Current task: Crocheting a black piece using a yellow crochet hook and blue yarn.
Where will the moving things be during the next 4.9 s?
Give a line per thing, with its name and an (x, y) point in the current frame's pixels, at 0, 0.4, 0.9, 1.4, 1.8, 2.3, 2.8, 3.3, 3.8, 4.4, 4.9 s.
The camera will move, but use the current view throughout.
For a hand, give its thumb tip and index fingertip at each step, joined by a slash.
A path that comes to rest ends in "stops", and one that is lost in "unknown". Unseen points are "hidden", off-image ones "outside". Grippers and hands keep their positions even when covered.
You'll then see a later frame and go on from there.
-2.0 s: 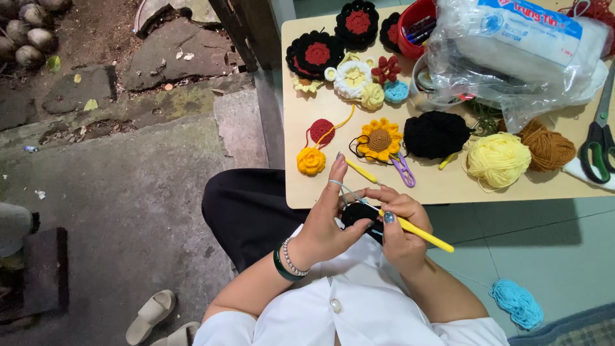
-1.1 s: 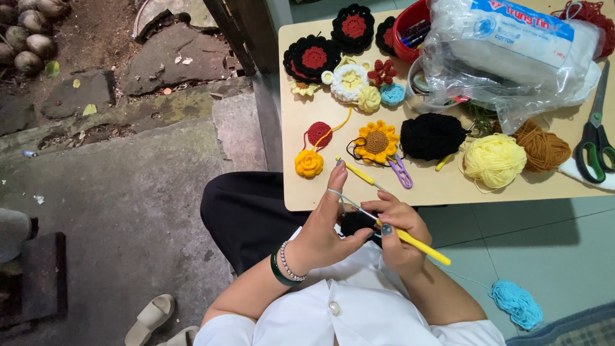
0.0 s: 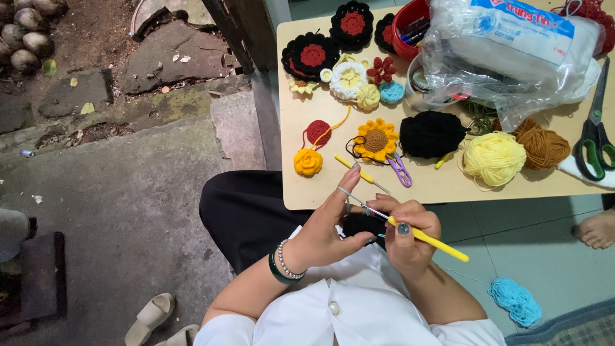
yellow crochet hook: (423, 236) (422, 239) (416, 248) (415, 253) (425, 234) (415, 217) (400, 215) (418, 231) (403, 225) (414, 218) (407, 217)
black crochet piece with blue yarn: (361, 225) (360, 223) (360, 223) (358, 230) (361, 242) (359, 234) (353, 225) (357, 230) (354, 204) (367, 203) (356, 215)
left hand: (372, 238)/(360, 172) (365, 231)/(337, 163) (368, 231)/(343, 167) (364, 233)/(343, 164) (369, 252)/(362, 170) (369, 243)/(356, 171) (365, 232)/(347, 166) (363, 238)/(345, 164) (358, 215)/(332, 178) (371, 224)/(355, 178) (368, 226)/(361, 181)
right hand: (402, 227)/(400, 222) (398, 230)/(396, 224) (392, 230)/(391, 224) (397, 244)/(390, 236) (402, 230)/(394, 231) (396, 216)/(389, 219) (398, 211)/(389, 212) (402, 224)/(396, 222) (385, 221)/(378, 215) (397, 213)/(393, 208) (390, 214)/(382, 209)

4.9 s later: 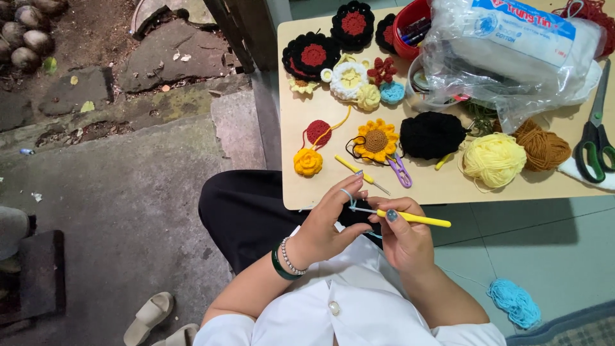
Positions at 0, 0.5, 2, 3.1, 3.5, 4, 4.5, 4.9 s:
yellow crochet hook: (407, 217) (407, 235) (410, 256) (407, 232) (412, 218) (418, 215) (418, 200) (437, 197)
black crochet piece with blue yarn: (357, 214) (357, 214) (358, 225) (359, 225) (362, 224) (367, 211) (367, 220) (370, 228)
left hand: (369, 226)/(362, 181) (374, 223)/(365, 180) (374, 242)/(370, 187) (377, 238)/(371, 186) (368, 227)/(369, 182) (377, 217)/(364, 178) (375, 232)/(374, 193) (375, 240)/(381, 202)
right hand: (391, 214)/(383, 209) (382, 223)/(375, 218) (384, 244)/(381, 238) (391, 224)/(387, 223) (401, 215)/(398, 211) (405, 203)/(403, 204) (413, 202)/(408, 200) (415, 209)/(407, 212)

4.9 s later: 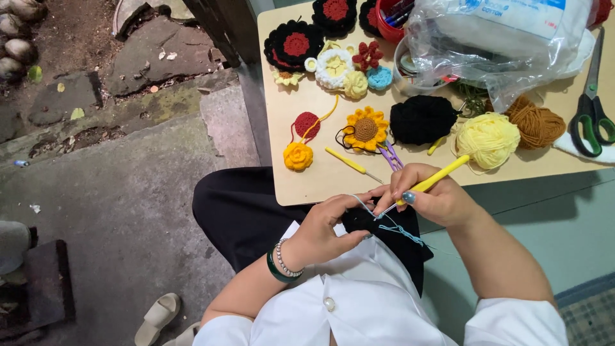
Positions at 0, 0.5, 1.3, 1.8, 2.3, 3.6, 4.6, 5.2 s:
yellow crochet hook: (426, 185) (428, 233) (396, 276) (390, 278) (377, 262) (389, 273) (394, 202) (393, 206)
black crochet piece with blue yarn: (360, 220) (358, 215) (348, 223) (352, 220) (347, 219) (338, 218) (345, 206) (345, 205)
left hand: (367, 232)/(370, 193) (362, 224)/(363, 188) (356, 227)/(346, 220) (354, 227)/(342, 218) (355, 229)/(351, 196) (332, 228)/(358, 201) (354, 210)/(358, 177) (352, 209)/(359, 177)
right hand: (404, 198)/(396, 201) (392, 220)/(380, 217) (376, 259)/(379, 250) (371, 259)/(375, 259) (361, 238)/(360, 246) (367, 248)/(368, 249) (386, 198)/(377, 193) (377, 202)/(372, 199)

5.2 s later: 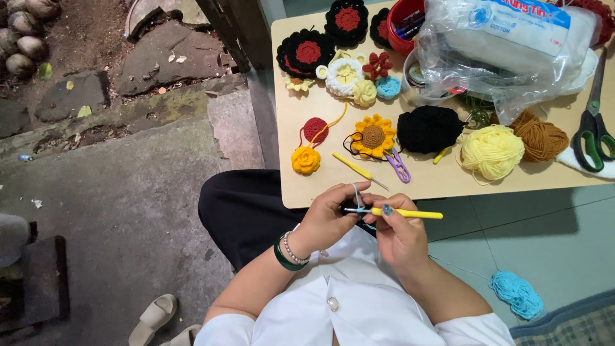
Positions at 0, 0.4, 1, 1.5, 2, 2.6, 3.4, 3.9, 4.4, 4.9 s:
yellow crochet hook: (400, 212) (405, 208) (409, 203) (418, 189) (419, 191) (414, 264) (427, 259) (398, 266) (391, 258) (404, 269)
black crochet piece with blue yarn: (353, 209) (356, 208) (360, 203) (359, 221) (359, 222) (363, 218) (358, 221) (360, 222) (349, 226) (345, 217)
left hand: (359, 213)/(368, 182) (362, 213)/(360, 171) (363, 209)/(349, 174) (361, 227)/(372, 186) (359, 228)/(373, 189) (361, 224)/(367, 189) (359, 225)/(365, 183) (366, 229)/(361, 182) (357, 237)/(368, 185) (344, 223)/(362, 184)
right hand: (384, 207)/(379, 204) (387, 201)/(385, 198) (398, 195)/(396, 193) (402, 195)/(398, 196) (397, 199)/(390, 202) (384, 244)/(383, 234) (398, 243)/(393, 239) (378, 247)/(377, 246) (366, 238)/(365, 247) (377, 251)/(375, 258)

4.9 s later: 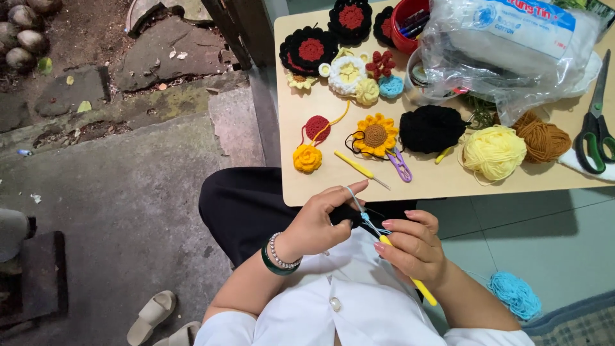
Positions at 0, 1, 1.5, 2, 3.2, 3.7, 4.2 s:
yellow crochet hook: (406, 267) (400, 203) (407, 222) (413, 206) (396, 250) (392, 265) (392, 269)
black crochet piece with blue yarn: (347, 215) (358, 209) (359, 208) (368, 214) (355, 216) stops
left hand: (346, 221)/(365, 182) (363, 212)/(365, 173) (366, 210)/(355, 170) (369, 211)/(362, 173) (365, 219)/(365, 176) (363, 217)/(358, 174) (362, 215)/(357, 180)
right hand: (379, 250)/(377, 256) (389, 199)/(385, 196) (387, 208)/(383, 210) (403, 203)/(400, 201) (377, 236)/(371, 229) (374, 237)/(371, 237) (379, 241)/(380, 246)

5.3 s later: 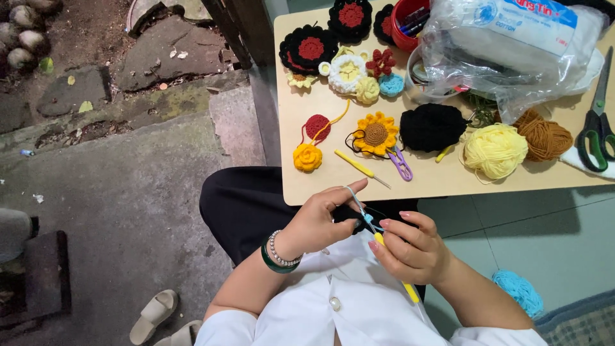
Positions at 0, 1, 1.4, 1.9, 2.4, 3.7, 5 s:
yellow crochet hook: (397, 267) (401, 203) (393, 205) (397, 202) (394, 203) (404, 218) (399, 213)
black crochet piece with blue yarn: (348, 216) (358, 209) (354, 213) (355, 207) (353, 208) (361, 206) (359, 208)
left hand: (354, 222)/(366, 182) (365, 211)/(369, 176) (360, 212)/(364, 178) (362, 206)/(353, 167) (354, 201)/(345, 163) (357, 219)/(355, 207) (362, 212)/(347, 174)
right hand: (373, 239)/(370, 252) (390, 198)/(385, 198) (378, 199)/(377, 200) (386, 193)/(380, 197) (382, 194)/(376, 194) (391, 218)/(384, 218) (385, 211)/(379, 210)

